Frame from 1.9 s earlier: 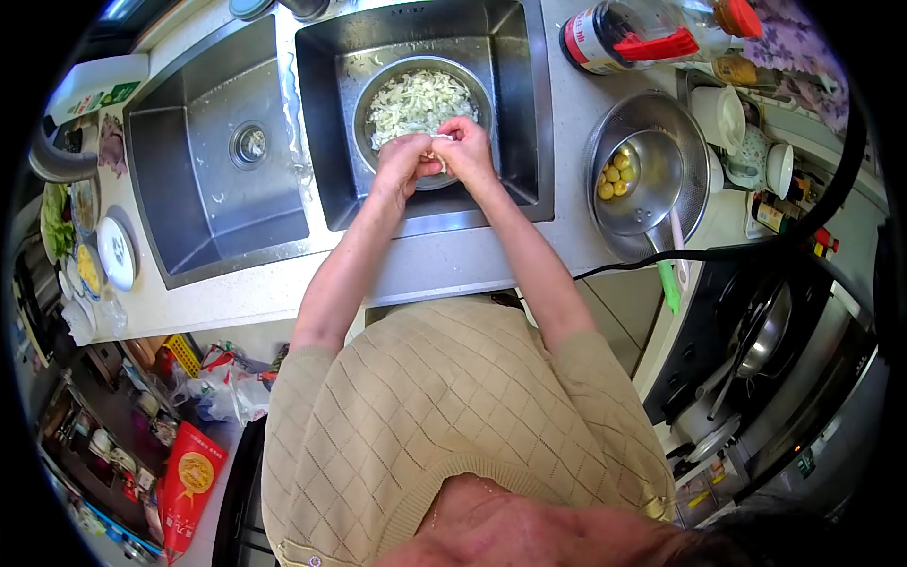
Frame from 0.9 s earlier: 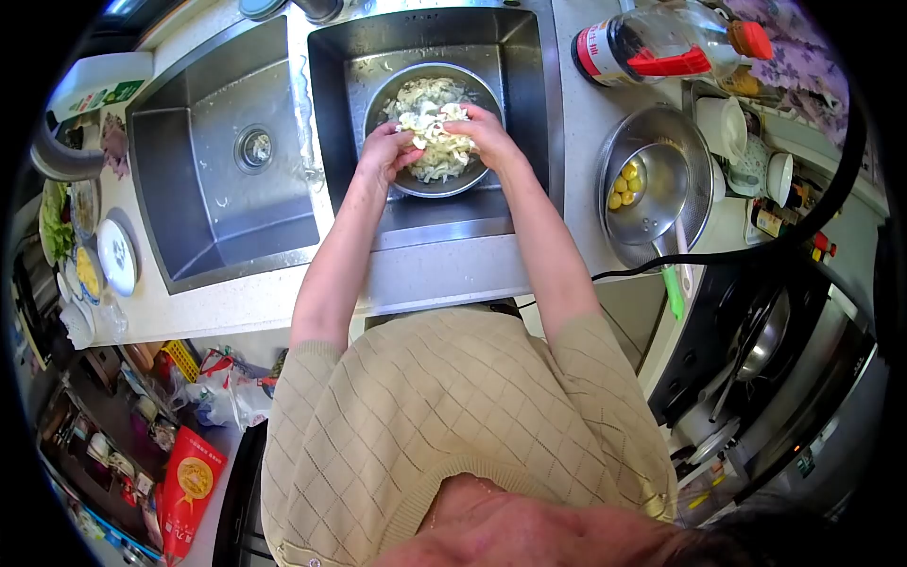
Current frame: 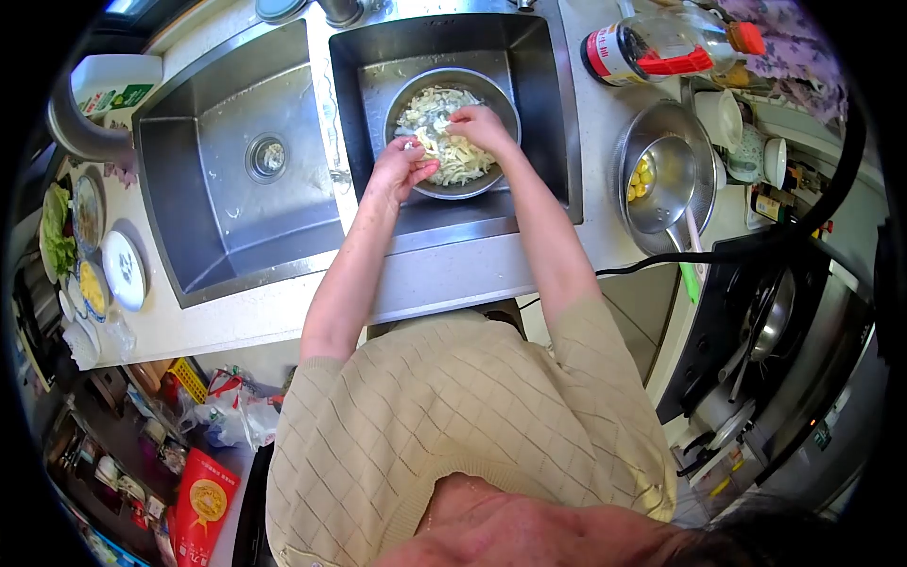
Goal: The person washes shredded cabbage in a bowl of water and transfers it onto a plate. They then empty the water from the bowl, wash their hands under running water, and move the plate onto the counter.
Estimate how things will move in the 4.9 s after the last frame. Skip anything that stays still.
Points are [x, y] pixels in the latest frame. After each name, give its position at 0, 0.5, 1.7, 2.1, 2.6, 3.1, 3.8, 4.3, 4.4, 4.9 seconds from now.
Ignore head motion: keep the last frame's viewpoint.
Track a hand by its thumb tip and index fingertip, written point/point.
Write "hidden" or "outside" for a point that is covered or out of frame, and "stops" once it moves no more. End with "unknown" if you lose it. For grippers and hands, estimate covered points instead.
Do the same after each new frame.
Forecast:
shredded white cabbage: [441, 135] [461, 135] [465, 131] [460, 132] [454, 137] [457, 132] [462, 130] [465, 132] [464, 133] [457, 134]
left hand: [423, 148]/[420, 141] [461, 145]/[455, 130] [462, 152]/[458, 139] [454, 161]/[451, 155] [410, 134]/[410, 129] [463, 137]/[459, 129] [459, 141]/[457, 137] [464, 155]/[462, 149] [461, 160]/[461, 153] [426, 136]/[424, 133]
right hand: [450, 129]/[451, 121] [475, 129]/[468, 135] [464, 157]/[465, 141] [456, 164]/[456, 148] [494, 118]/[498, 112] [479, 136]/[475, 132] [465, 143]/[461, 144] [464, 158]/[463, 154] [464, 162]/[464, 158] [490, 130]/[489, 128]

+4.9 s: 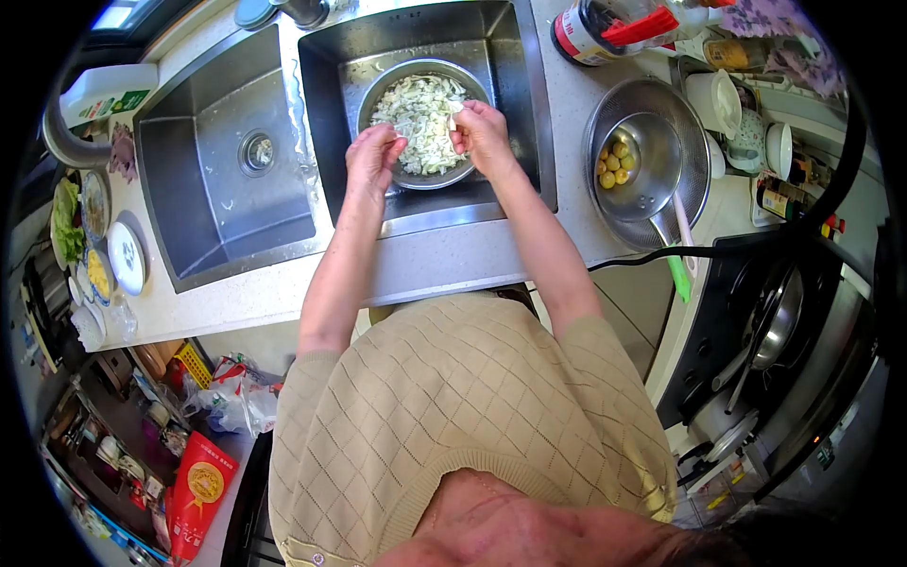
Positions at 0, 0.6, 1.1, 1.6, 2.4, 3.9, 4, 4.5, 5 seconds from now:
left hand: [391, 127]/[391, 124] [427, 148]/[425, 143] [398, 126]/[398, 129] [406, 108]/[405, 97] [393, 123]/[383, 113] [411, 123]/[383, 116] [408, 124]/[385, 116] [419, 135]/[417, 126] [415, 136]/[415, 130]
right hand: [452, 117]/[453, 116] [428, 153]/[431, 152] [457, 122]/[456, 120] [444, 103]/[440, 104] [448, 103]/[460, 98] [446, 153]/[448, 144] [440, 149]/[444, 145] [433, 130]/[426, 126] [422, 142]/[425, 137]

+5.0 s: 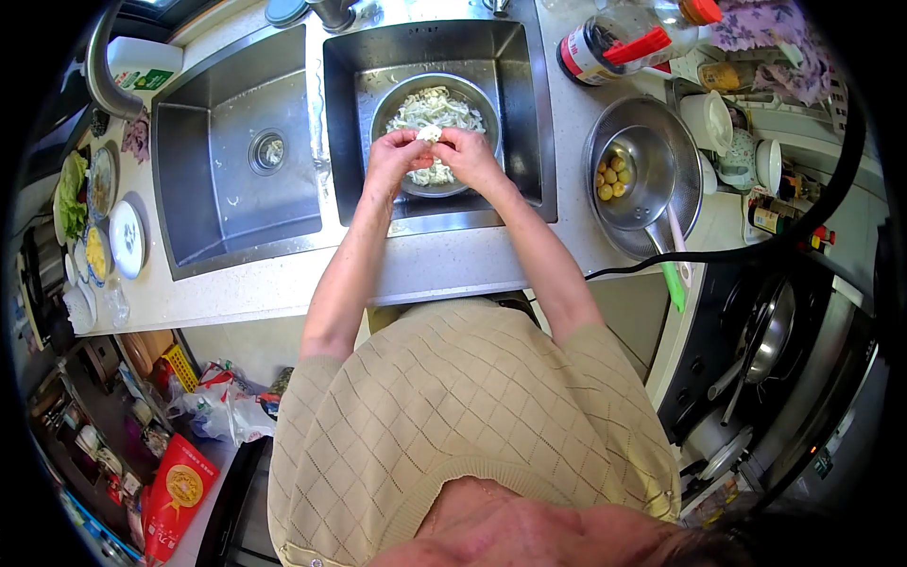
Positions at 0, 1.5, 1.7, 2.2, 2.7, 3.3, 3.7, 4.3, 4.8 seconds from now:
left hand: [426, 141]/[426, 136] [428, 151]/[429, 144] [426, 153]/[429, 147] [421, 145]/[425, 142] [406, 147]/[411, 143] [430, 143]/[431, 136] [428, 156]/[425, 149] [403, 130]/[393, 123] [419, 133]/[415, 111]
right hand: [433, 148]/[435, 144] [437, 156]/[440, 164] [438, 160]/[446, 160] [450, 137]/[440, 146] [460, 109]/[460, 101] [444, 147]/[444, 145] [436, 158]/[438, 162] [463, 132]/[469, 117] [462, 134]/[459, 119]

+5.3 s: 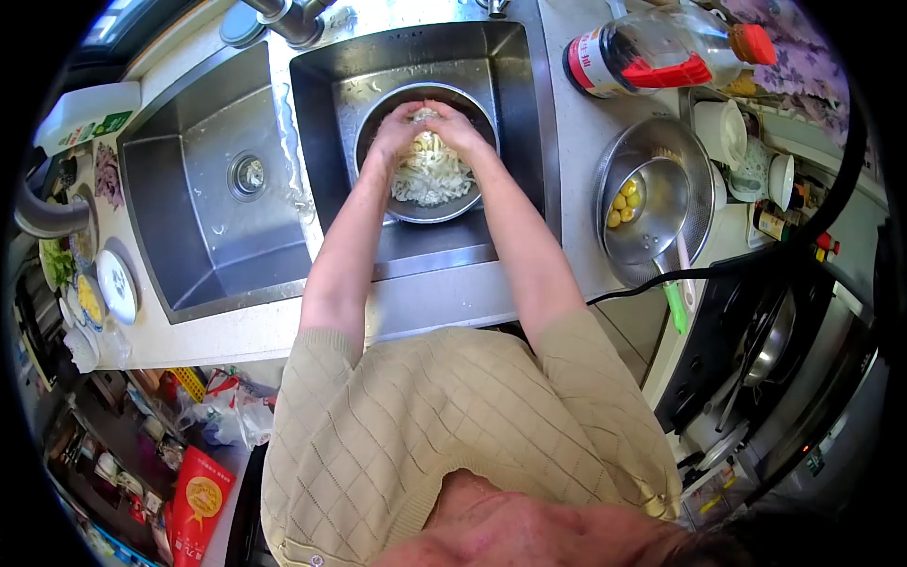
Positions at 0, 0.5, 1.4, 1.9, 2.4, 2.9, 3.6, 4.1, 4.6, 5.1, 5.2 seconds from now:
shredded white cabbage: [428, 153] [425, 157] [420, 139] [413, 138] [418, 149] [414, 156] [432, 159] [430, 152] [423, 144] [425, 141] [423, 136]
left hand: [422, 122]/[419, 110] [391, 142]/[391, 133] [427, 137]/[408, 130] [429, 140]/[400, 133] [432, 157]/[408, 147] [429, 167]/[407, 161] [446, 170]/[424, 164] [428, 144]/[412, 137] [411, 173]/[425, 132] [407, 145]/[389, 112] [420, 155]/[395, 126]
right hand: [423, 121]/[426, 104] [448, 143]/[446, 125] [436, 124]/[430, 119] [441, 122]/[431, 117] [446, 133]/[435, 125] [445, 144]/[434, 134] [460, 149]/[450, 139] [438, 138]/[439, 125] [452, 166]/[442, 129] [452, 140]/[458, 123] [437, 142]/[456, 118]

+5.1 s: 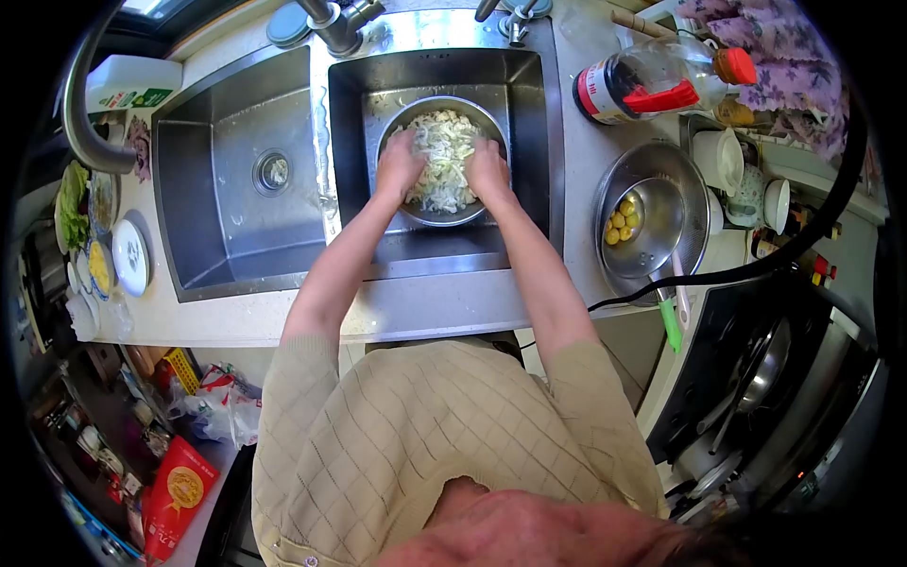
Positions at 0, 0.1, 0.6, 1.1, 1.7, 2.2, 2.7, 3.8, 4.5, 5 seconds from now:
shredded white cabbage: [444, 156] [442, 152] [443, 159] [443, 165] [439, 173] [441, 153] [443, 146] [444, 159] [452, 139] [443, 136]
left hand: [426, 158]/[412, 126] [437, 169]/[416, 141] [423, 151]/[416, 135] [429, 142]/[425, 134] [440, 134]/[437, 129] [440, 155]/[423, 141] [430, 188]/[430, 141] [436, 142]/[434, 144] [454, 133]/[435, 130] [437, 131]/[430, 133]
right hand: [468, 158]/[475, 143] [454, 158]/[473, 138] [463, 147]/[461, 135] [459, 148]/[451, 135] [461, 147]/[459, 140] [446, 161]/[462, 147] [454, 184]/[448, 148] [437, 143]/[445, 133] [464, 131]/[458, 137] [453, 128]/[446, 127]

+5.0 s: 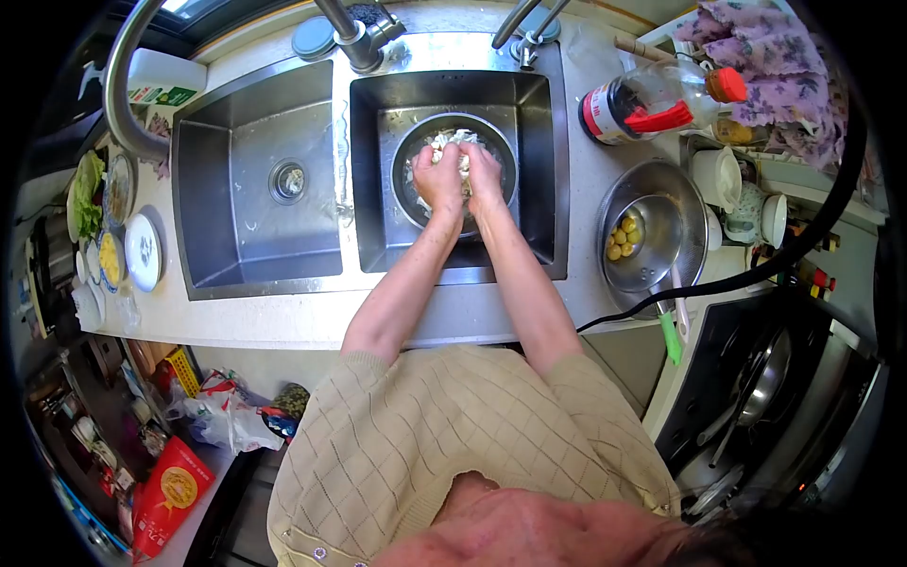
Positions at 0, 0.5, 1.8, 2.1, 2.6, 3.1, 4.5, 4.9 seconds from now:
shredded white cabbage: [456, 153] [452, 157] [452, 172] [461, 163] [464, 175] [459, 180] [458, 174] [471, 181]
left hand: [450, 148]/[444, 150] [446, 152]/[439, 154] [423, 169]/[424, 157] [476, 162]/[461, 152] [469, 148]/[459, 132] [447, 148]/[442, 140] [434, 159]/[427, 141] [482, 156]/[467, 147]
right hand: [466, 146]/[459, 145] [463, 149]/[454, 145] [471, 177]/[474, 167] [476, 155]/[469, 161] [492, 154]/[489, 155] [479, 161]/[473, 157] [480, 163]/[484, 145] [495, 150]/[481, 153]

